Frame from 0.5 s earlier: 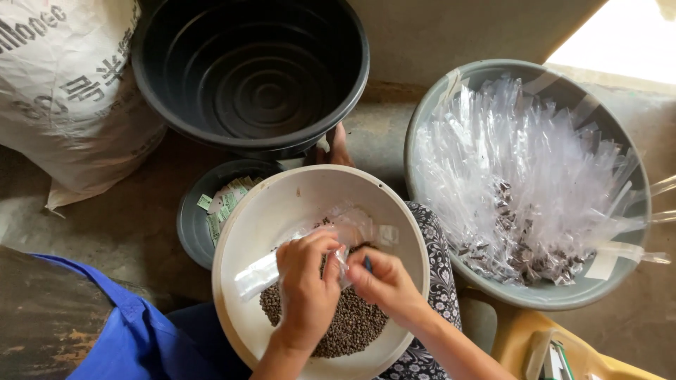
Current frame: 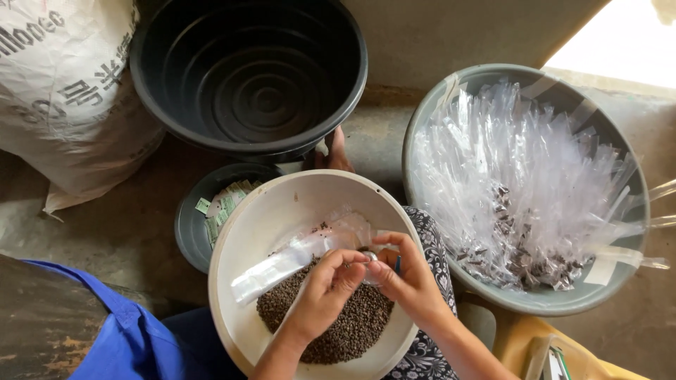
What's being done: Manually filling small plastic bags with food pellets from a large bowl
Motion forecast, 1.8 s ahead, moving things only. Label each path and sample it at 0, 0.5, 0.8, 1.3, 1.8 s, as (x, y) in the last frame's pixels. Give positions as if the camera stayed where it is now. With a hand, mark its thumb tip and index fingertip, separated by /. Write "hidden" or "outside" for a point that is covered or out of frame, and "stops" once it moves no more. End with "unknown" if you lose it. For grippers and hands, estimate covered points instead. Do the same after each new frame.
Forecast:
narrow clear plastic bag with pellets: (369, 263) (366, 233) (487, 212) hidden hidden
empty narrow clear plastic bag: hidden hidden (383, 237) (365, 240) (288, 315)
small dark blue spoon: (393, 260) (433, 292) (513, 233) (371, 266) hidden
left hand: (361, 270)/(370, 262) (324, 174)/(329, 183) (383, 235)/(383, 233) (363, 226)/(366, 221) (344, 321)/(286, 299)
right hand: (372, 267)/(372, 238) (409, 286)/(407, 287) (501, 229)/(506, 229) (382, 253)/(374, 223) (345, 264)/(345, 274)

